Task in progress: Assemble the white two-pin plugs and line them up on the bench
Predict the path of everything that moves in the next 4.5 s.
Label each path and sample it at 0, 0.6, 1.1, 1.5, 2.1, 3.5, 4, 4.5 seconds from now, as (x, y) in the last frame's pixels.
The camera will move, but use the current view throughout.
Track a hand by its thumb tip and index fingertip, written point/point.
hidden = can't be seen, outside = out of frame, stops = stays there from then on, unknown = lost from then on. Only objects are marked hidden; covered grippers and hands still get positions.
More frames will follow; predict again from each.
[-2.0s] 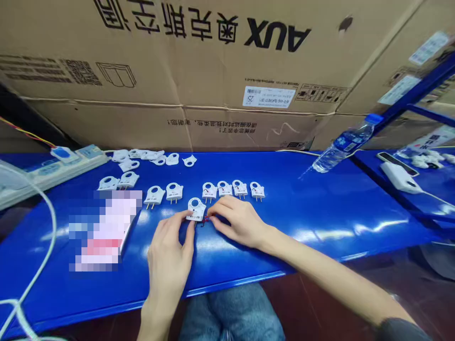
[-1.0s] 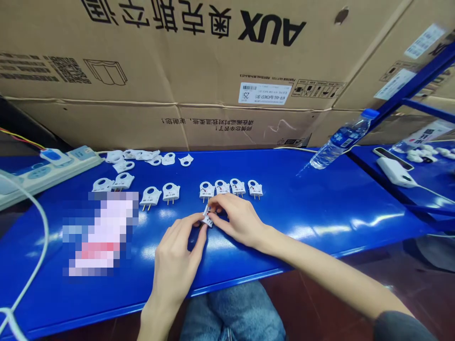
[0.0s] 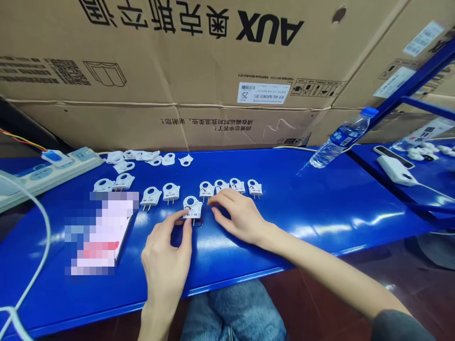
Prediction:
white two-pin plug: (192, 207) (185, 204) (186, 193) (188, 191) stops
white two-pin plug: (171, 192) (171, 192) (171, 192) (171, 192) (169, 192) (208, 228) stops
left hand: (189, 219)/(187, 212) (181, 216)/(179, 209) (185, 200)/(186, 194) (188, 198)/(187, 194) (172, 200)/(169, 193) (208, 233)/(194, 225) (208, 235)/(206, 227) (208, 236)/(207, 227)
right hand: (215, 208)/(209, 206) (206, 226)/(195, 219) (205, 227)/(203, 225) (204, 228)/(203, 226) (204, 232)/(200, 229) (203, 222)/(203, 223) (209, 216)/(209, 218) (209, 215)/(208, 219)

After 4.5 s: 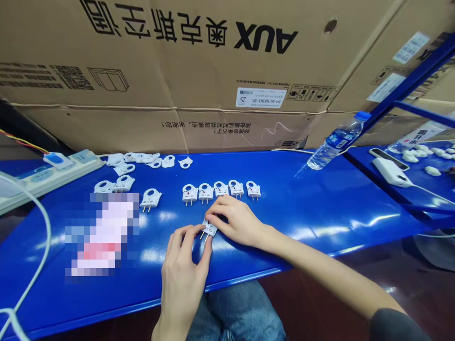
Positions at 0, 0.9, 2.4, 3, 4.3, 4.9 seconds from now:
white two-pin plug: (210, 227) (169, 210) (170, 195) stops
white two-pin plug: (151, 199) (151, 199) (157, 218) (217, 230) (185, 227) (150, 204)
left hand: (208, 236)/(206, 228) (170, 218)/(166, 219) (163, 229)/(154, 224) (214, 239)/(214, 233) (184, 241)/(180, 235) (150, 212)/(147, 213)
right hand: (208, 216)/(207, 220) (212, 231)/(214, 224) (215, 224)/(213, 223) (214, 221)/(212, 222) (218, 210)/(214, 210) (215, 215)/(213, 215)

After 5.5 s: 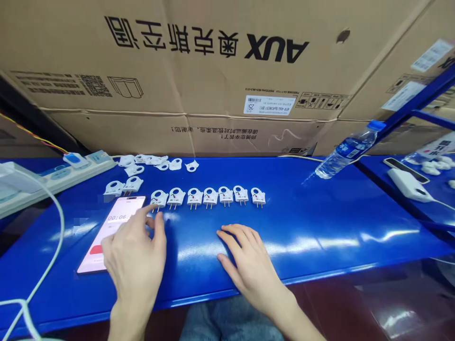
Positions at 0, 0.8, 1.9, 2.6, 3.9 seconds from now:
left hand: (162, 214)/(158, 208) (209, 251)/(206, 222) (145, 252)/(156, 216) (194, 253)/(194, 223) (193, 250)/(195, 224)
right hand: (220, 252)/(216, 232) (216, 251)/(219, 221) (273, 234)/(254, 201) (219, 251)/(224, 218) (214, 246)/(214, 219)

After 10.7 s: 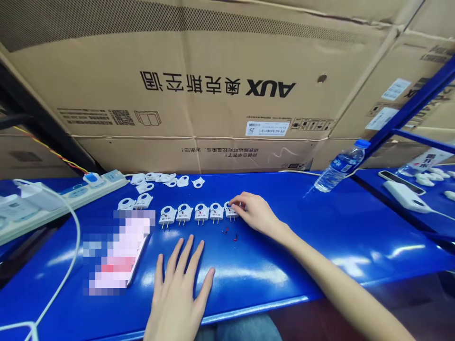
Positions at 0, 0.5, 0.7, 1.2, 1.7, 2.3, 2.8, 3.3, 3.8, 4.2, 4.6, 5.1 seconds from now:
right hand: (233, 205)/(229, 206) (230, 205)/(229, 207) (227, 213)/(226, 217) (214, 208)/(212, 209) (218, 205)/(215, 208) (205, 205)/(202, 206) (200, 205)/(197, 208) (202, 205)/(199, 209) (182, 208)/(181, 210) (182, 207)/(181, 211) (209, 222)/(207, 225) (181, 206)/(176, 207)

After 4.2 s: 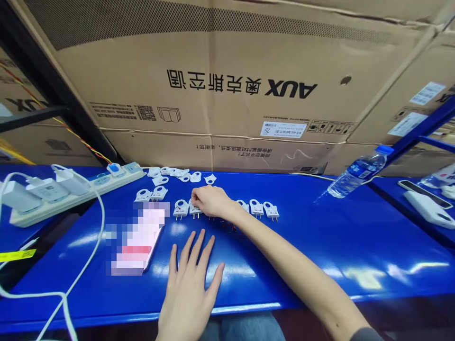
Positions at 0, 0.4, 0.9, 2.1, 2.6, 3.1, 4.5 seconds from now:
small red and black wire: (244, 234) (244, 234) (244, 234) (244, 234) (244, 234) (232, 230) (232, 225)
right hand: (196, 201)/(194, 204) (222, 217)/(220, 220) (196, 200)/(190, 201) (221, 216)/(218, 219) (251, 249)/(251, 233) (236, 232)/(230, 226) (250, 252)/(248, 226)

